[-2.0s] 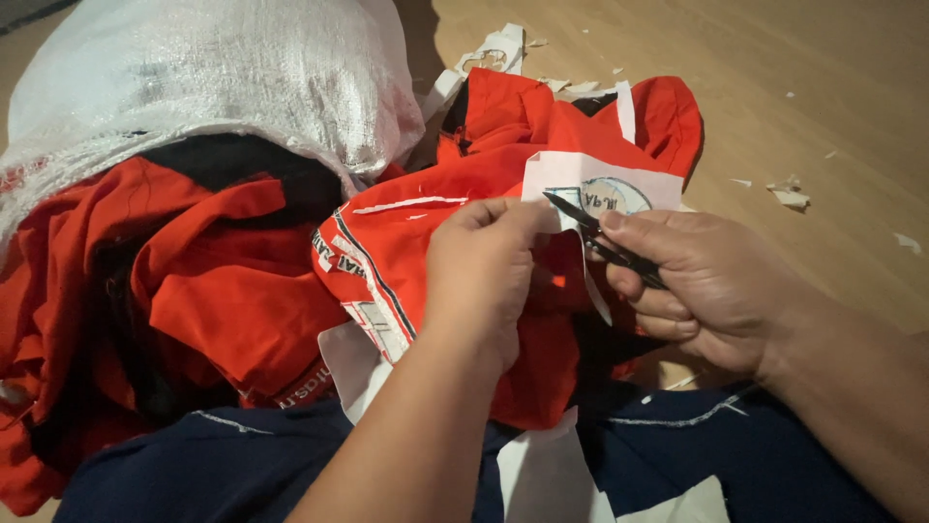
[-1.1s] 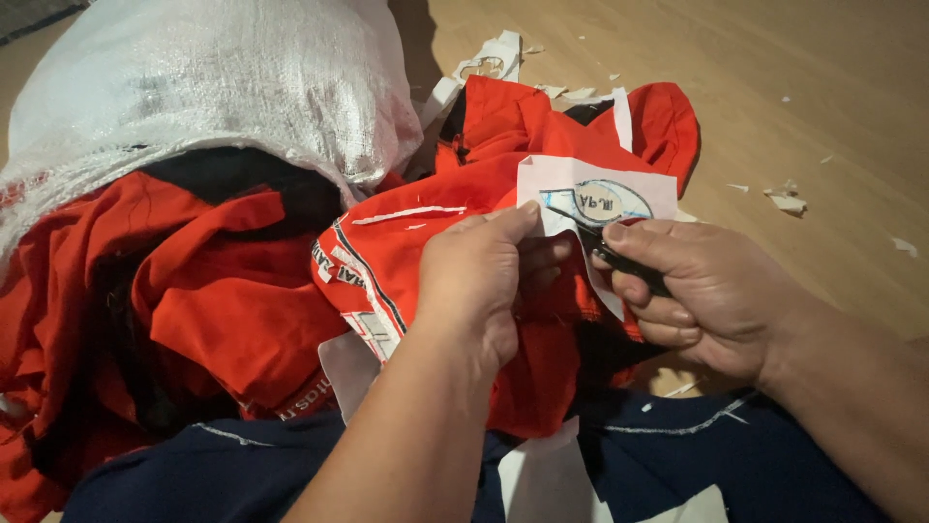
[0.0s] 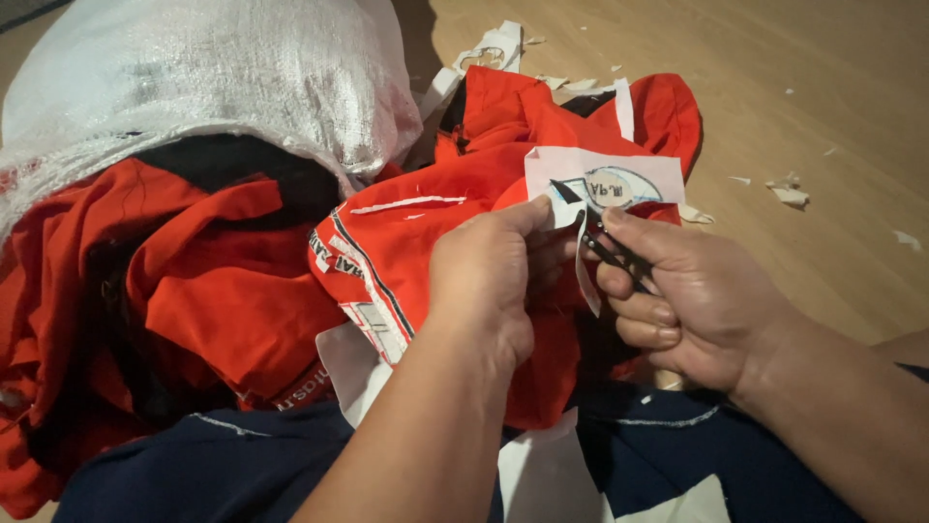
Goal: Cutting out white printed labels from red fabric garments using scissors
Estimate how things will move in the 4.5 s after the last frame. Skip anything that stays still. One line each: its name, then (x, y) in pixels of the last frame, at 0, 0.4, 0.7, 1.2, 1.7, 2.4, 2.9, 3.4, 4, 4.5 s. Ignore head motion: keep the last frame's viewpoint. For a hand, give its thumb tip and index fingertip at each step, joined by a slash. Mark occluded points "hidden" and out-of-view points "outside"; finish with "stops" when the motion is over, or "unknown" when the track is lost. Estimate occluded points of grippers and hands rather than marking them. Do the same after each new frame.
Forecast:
black thread snips: (607, 243) (621, 233) (615, 231) (605, 246) (604, 247) (606, 251) (609, 246) (666, 179) (665, 182) (674, 171)
white printed label: (607, 186) (616, 190) (613, 189) (616, 193) (613, 188) (616, 189) (615, 193) (594, 208) (600, 218) (592, 202)
red garment with printed trim: (501, 193) (504, 188) (503, 188) (508, 185) (507, 185) (505, 187) (505, 188) (504, 188) (513, 180) (513, 179)
left hand: (549, 205)/(554, 207) (552, 198)/(553, 208) (554, 198)/(555, 209) (553, 209)/(554, 220) (548, 197)/(545, 210) (555, 209)/(549, 218) (556, 214)/(559, 212) (521, 225)/(533, 213) (575, 235)/(542, 248) (580, 218)/(567, 239)
right hand: (606, 215)/(604, 255) (616, 213)/(619, 249) (613, 209)/(612, 253) (603, 213)/(618, 254) (608, 221)/(612, 262) (606, 226)/(608, 250) (610, 212)/(613, 246) (629, 197)/(637, 187) (626, 212)/(631, 213) (637, 194)/(637, 174)

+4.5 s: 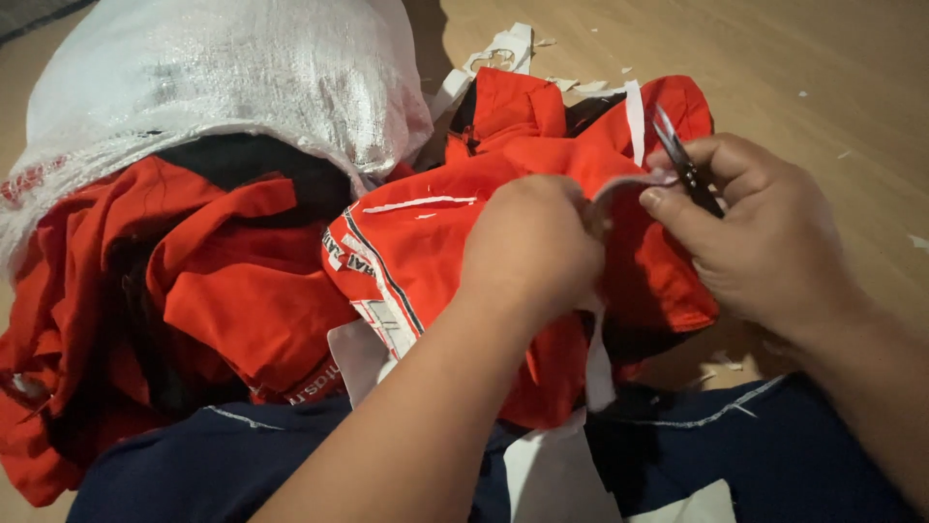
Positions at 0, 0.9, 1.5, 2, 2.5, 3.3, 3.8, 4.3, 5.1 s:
black thread snips: (687, 170) (667, 181) (625, 218) (640, 186) (573, 35) (643, 179) (626, 268) (644, 256) (652, 243)
white printed label: (604, 200) (569, 184) (586, 205) (568, 216) (564, 140) (564, 149) (578, 146) (598, 146) (603, 145)
red garment with printed trim: (525, 177) (555, 249) (557, 269) (550, 264) (589, 225) (517, 186) (524, 185) (535, 187) (543, 184)
left hand: (592, 217)/(578, 238) (560, 177)/(545, 192) (549, 203)/(553, 194) (540, 181)/(556, 190) (521, 130)/(528, 130) (557, 203)/(549, 214) (564, 198)/(565, 204) (603, 198)/(596, 213) (618, 195)/(616, 212)
right hand: (650, 193)/(649, 173) (628, 196)/(621, 180) (609, 279)/(598, 255) (619, 226)/(613, 203) (567, 63)/(549, 57) (609, 205)/(607, 236) (625, 240)/(622, 316) (648, 225)/(630, 271) (653, 219)/(639, 263)

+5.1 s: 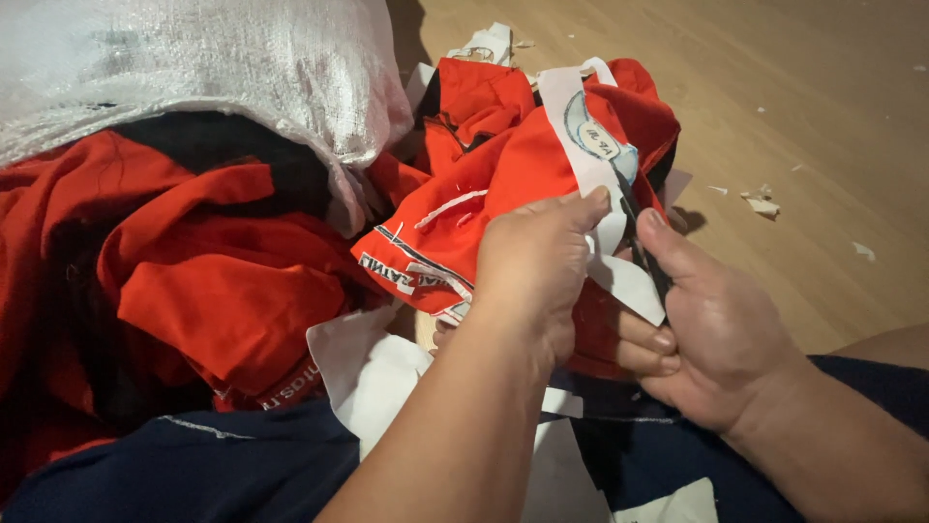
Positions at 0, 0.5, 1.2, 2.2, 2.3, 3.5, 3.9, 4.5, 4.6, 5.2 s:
white printed label: (595, 139) (590, 142) (594, 145) (586, 149) stops
left hand: (608, 191)/(605, 207) (609, 195)/(596, 220) (614, 208)/(594, 236) (587, 169)/(585, 186) (591, 171)/(587, 189) (582, 180)/(591, 195) (585, 183)/(583, 205) (583, 177)/(577, 201) (585, 178)/(586, 198) (586, 173)/(590, 187)
right hand: (640, 215)/(626, 258) (641, 214)/(630, 255) (636, 235)/(624, 269) (631, 242)/(616, 279) (631, 242)/(618, 280) (632, 215)/(637, 274) (622, 226)/(613, 278) (630, 220)/(613, 281) (630, 224)/(612, 283) (638, 218)/(622, 282)

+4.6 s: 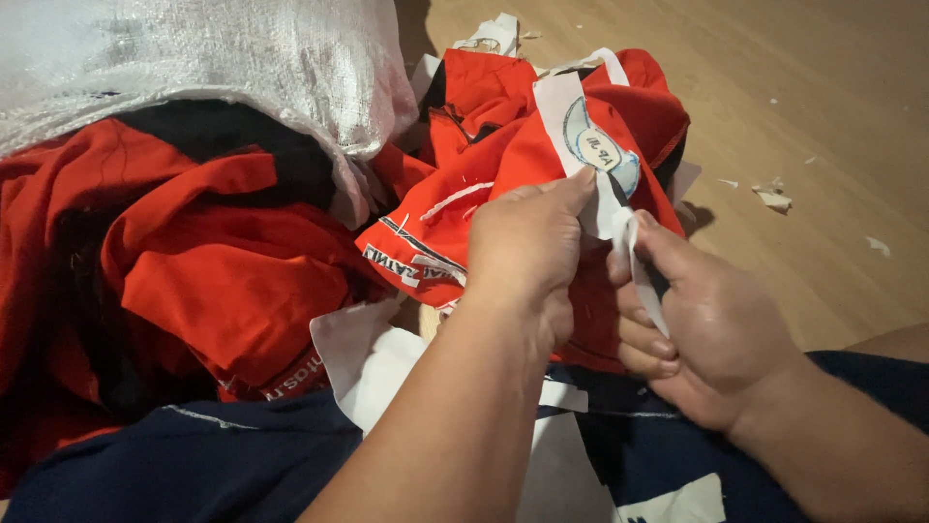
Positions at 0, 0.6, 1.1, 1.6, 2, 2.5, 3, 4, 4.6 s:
black thread snips: (639, 241) (648, 234) (658, 236) (654, 226) (651, 228) (650, 233) (647, 237) (650, 234) (650, 242)
white printed label: (594, 148) (596, 143) (602, 152) (610, 148) (613, 157) (616, 167) (614, 166) (628, 164) (634, 160)
red garment with printed trim: (530, 169) (531, 159) (534, 164) (537, 154) (537, 158) (540, 161) (541, 162) (549, 158) (574, 187)
left hand: (592, 169)/(593, 189) (593, 164)/(597, 179) (602, 185)/(607, 198) (600, 225)/(618, 197) (601, 231)/(630, 182) (607, 243)/(622, 193) (593, 239)/(610, 184) (611, 231)/(625, 176) (603, 144)/(597, 155)
right hand: (638, 216)/(618, 277) (646, 210)/(628, 275) (648, 209)/(644, 284) (658, 204)/(651, 260) (652, 202)/(649, 264) (650, 208)/(648, 269) (650, 214)/(644, 284) (640, 205)/(639, 249) (641, 207)/(634, 269)

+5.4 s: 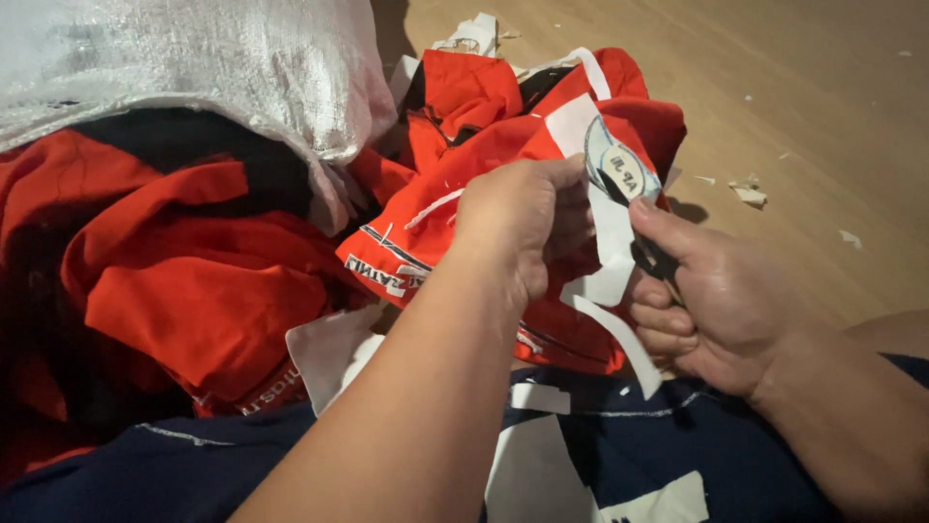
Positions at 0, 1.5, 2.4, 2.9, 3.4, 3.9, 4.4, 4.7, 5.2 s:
black thread snips: (644, 247) (637, 217) (656, 235) (657, 235) (654, 246) (650, 241) (646, 247) stops
white printed label: (620, 170) (628, 172) (638, 165) (643, 168) (643, 165) (632, 171) (624, 173) (622, 181) (617, 176)
red garment with printed trim: (534, 157) (535, 164) (541, 161) (542, 162) (566, 205) (556, 224) (551, 235) stops
left hand: (591, 162)/(600, 171) (598, 176)/(604, 176) (612, 170)/(612, 202) (612, 175)/(620, 204) (602, 107)/(592, 123) (569, 150)/(586, 154) (557, 153)/(567, 161) (560, 162)/(551, 166) (545, 153)/(548, 168)
right hand: (629, 203)/(647, 274) (636, 205)/(622, 255) (646, 192)/(624, 234) (646, 196)/(626, 223) (646, 197)/(628, 254) (642, 203)/(627, 265) (629, 210)/(624, 283) (627, 213)/(628, 272) (627, 216)/(617, 279)

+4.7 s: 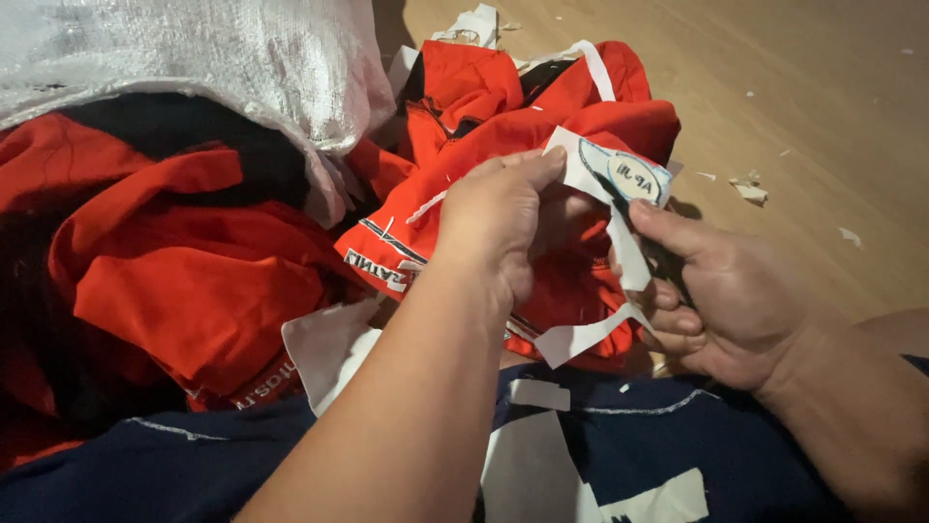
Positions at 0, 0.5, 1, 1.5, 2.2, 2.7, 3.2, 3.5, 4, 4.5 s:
white printed label: (626, 174) (620, 169) (628, 178) (630, 182) (629, 184) (628, 188) (632, 191) (631, 190) (642, 189) (646, 197)
red garment with printed trim: (552, 232) (550, 234) (550, 237) (549, 244) (546, 241) (546, 245) (547, 250) (549, 249) (558, 248) (555, 152)
left hand: (562, 154)/(553, 159) (548, 144)/(550, 161) (560, 152)/(562, 169) (570, 169)/(553, 176) (571, 189)/(506, 129) (567, 194)/(514, 114) (571, 195)/(522, 126) (580, 193)/(543, 121) (588, 194)/(566, 147) (600, 206)/(582, 177)
right hand: (630, 207)/(630, 267) (630, 211)/(619, 274) (637, 208)/(623, 281) (632, 206)/(618, 277) (627, 206)/(616, 277) (630, 208)/(618, 273) (621, 209)/(654, 289) (635, 206)/(615, 271) (630, 205)/(622, 258) (628, 205)/(625, 252)

